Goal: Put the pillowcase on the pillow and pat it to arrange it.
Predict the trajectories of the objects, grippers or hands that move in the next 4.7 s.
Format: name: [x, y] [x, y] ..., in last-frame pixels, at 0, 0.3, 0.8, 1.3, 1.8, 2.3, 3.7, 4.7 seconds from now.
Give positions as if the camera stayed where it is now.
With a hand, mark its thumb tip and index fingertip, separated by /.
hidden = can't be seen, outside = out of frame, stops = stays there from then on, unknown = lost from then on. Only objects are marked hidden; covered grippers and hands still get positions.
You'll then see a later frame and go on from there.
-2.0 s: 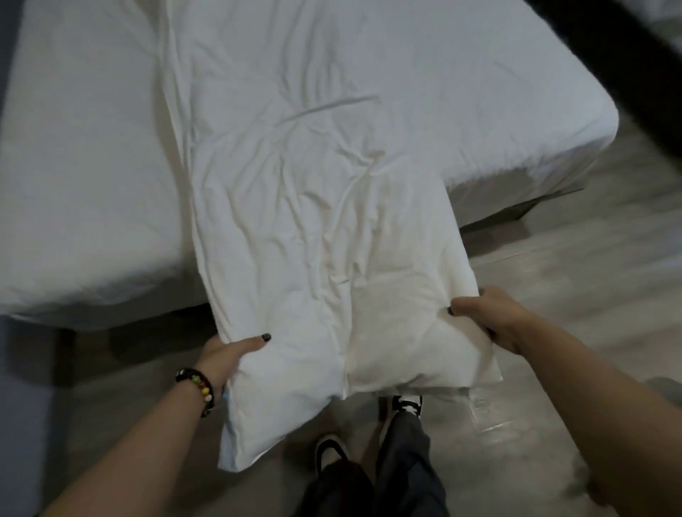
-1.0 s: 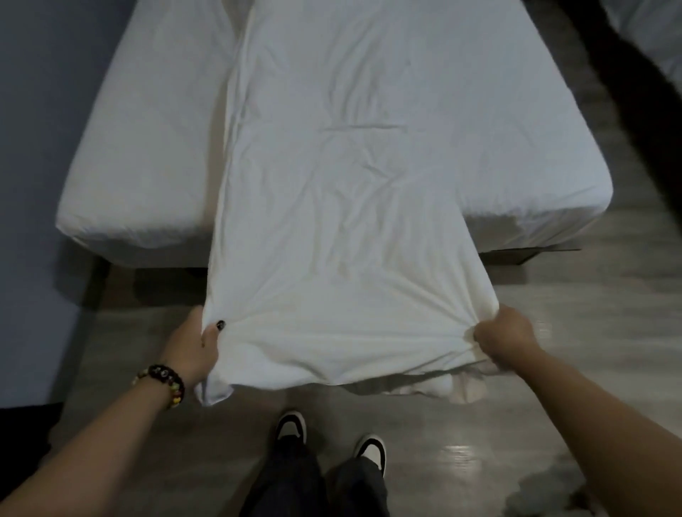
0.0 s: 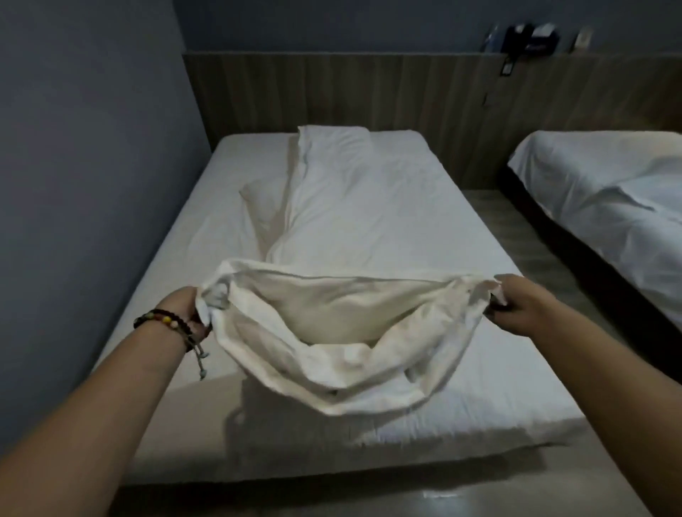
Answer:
white duvet: [339, 267] [340, 265] [334, 238] stops
left hand: [198, 292]/[205, 290] [264, 220]/[252, 222] [322, 268]/[310, 249] [453, 299]/[415, 275] [641, 413]/[570, 372] outside/[675, 358] [630, 180]/[597, 179] [474, 193]/[453, 199]
right hand: [481, 285]/[465, 289] [409, 229]/[413, 221] [417, 273]/[416, 258] [520, 293]/[493, 268] [673, 365]/[626, 325] outside [670, 152]/[644, 145] [487, 148]/[467, 148]

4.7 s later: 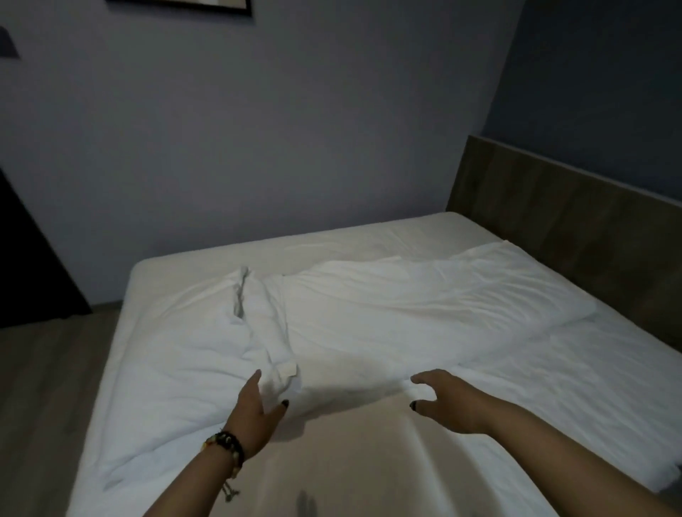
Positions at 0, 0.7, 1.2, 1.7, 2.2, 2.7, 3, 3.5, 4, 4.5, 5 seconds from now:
white duvet: [341, 325] [341, 325] [300, 333] [304, 326] [300, 332] [338, 324] [346, 320] stops
left hand: [286, 402]/[258, 369] [259, 304]/[220, 308] [256, 330]/[248, 336] [290, 321]/[284, 320] [283, 329]/[283, 327] [336, 303]/[324, 304] [334, 313]/[306, 312] [356, 335]/[326, 326] [366, 358]/[344, 344] [460, 388]/[396, 363] [585, 388]/[474, 349]
right hand: [410, 400]/[410, 372] [309, 307]/[307, 289] [307, 319]/[308, 299] [277, 277]/[279, 310] [260, 303]/[264, 317] [318, 295]/[316, 296] [311, 277]/[319, 250] [309, 278]/[308, 264] [327, 298]/[318, 282] [413, 341]/[400, 317] [518, 334]/[503, 305]

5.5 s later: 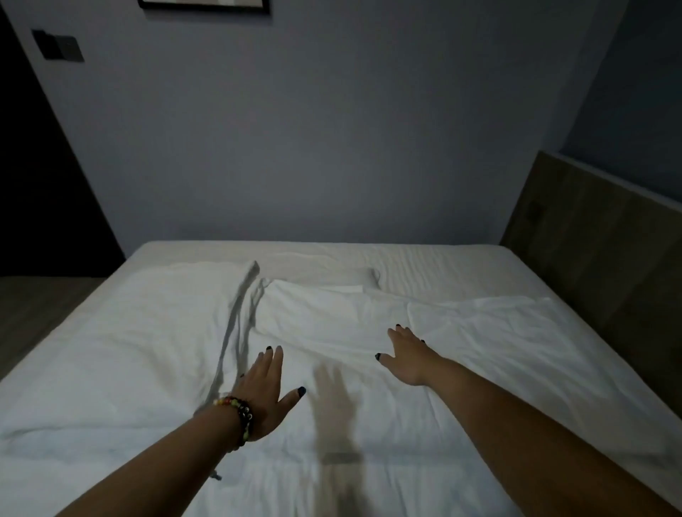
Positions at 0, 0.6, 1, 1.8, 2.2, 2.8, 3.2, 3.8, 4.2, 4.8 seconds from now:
white duvet: [330, 362] [370, 356] [385, 352] [409, 352] [411, 353] [366, 331] [305, 348] [302, 348] [295, 356] [308, 369]
left hand: [303, 382]/[276, 342] [352, 306]/[354, 286] [357, 278]/[356, 277] [453, 379]/[441, 359] [444, 383]/[435, 360] [384, 313]/[379, 324] [319, 330]/[299, 339] [327, 335]/[309, 339] [314, 367]/[276, 352] [333, 348]/[290, 349]
right hand: [377, 350]/[392, 324] [419, 311]/[420, 298] [433, 296]/[431, 296] [528, 369]/[547, 359] [584, 404]/[587, 431] [434, 297]/[445, 275] [361, 404]/[340, 389] [361, 389]/[349, 371] [410, 352]/[435, 349] [420, 357]/[426, 375]

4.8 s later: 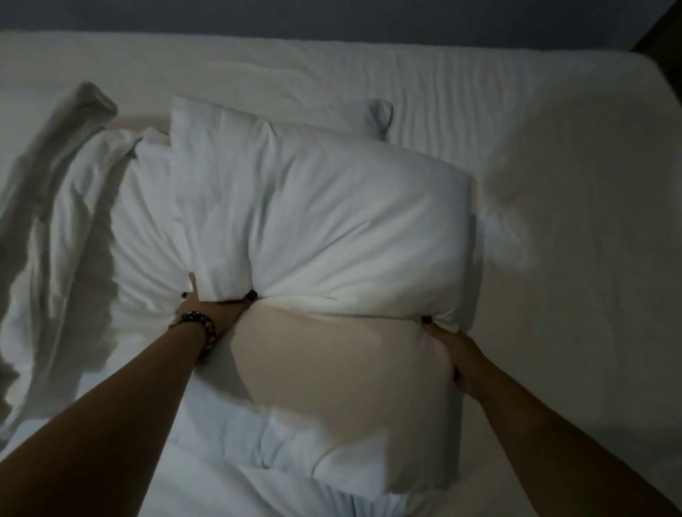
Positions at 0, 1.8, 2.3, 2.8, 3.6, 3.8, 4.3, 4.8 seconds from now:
white duvet: [245, 288] outside outside outside outside outside outside outside
left hand: [260, 287]/[194, 275] outside unknown
right hand: [421, 316]/[429, 319] outside outside unknown

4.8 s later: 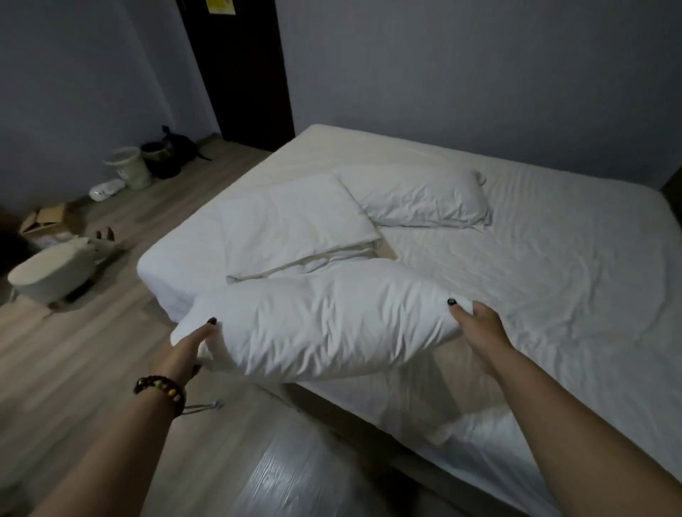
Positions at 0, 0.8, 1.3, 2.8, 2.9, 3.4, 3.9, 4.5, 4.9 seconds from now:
white duvet: [320, 279] [265, 318] [259, 302] [281, 215] [287, 223] [296, 254] [297, 252] [287, 239] [287, 239]
left hand: [216, 322]/[204, 322] [95, 443]/[91, 446] [101, 358]/[88, 336] [208, 163]/[206, 160] [215, 178]/[214, 177] [230, 210]/[229, 207] [232, 209]/[231, 206] [233, 181]/[224, 179] [271, 207]/[272, 192]
right hand: [445, 298]/[454, 313] [379, 395]/[380, 411] [370, 333]/[394, 348] [309, 128]/[318, 123] [284, 154]/[295, 145] [298, 196]/[307, 188] [297, 192]/[305, 185] [298, 184]/[307, 180] [284, 190]/[296, 178]

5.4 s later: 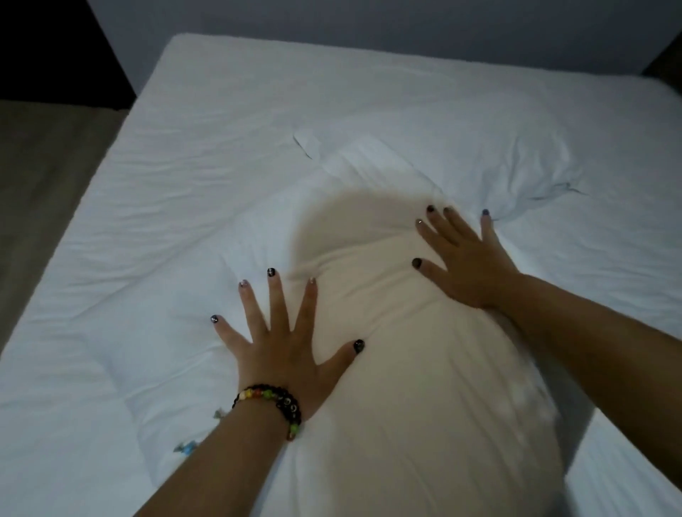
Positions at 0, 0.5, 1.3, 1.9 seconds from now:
left hand: [358, 340]/[307, 277] [413, 414]/[346, 321] outside [393, 351]/[366, 271]
right hand: [421, 259]/[423, 218] [509, 296]/[510, 258] [488, 401]/[470, 355] [438, 435]/[497, 388]

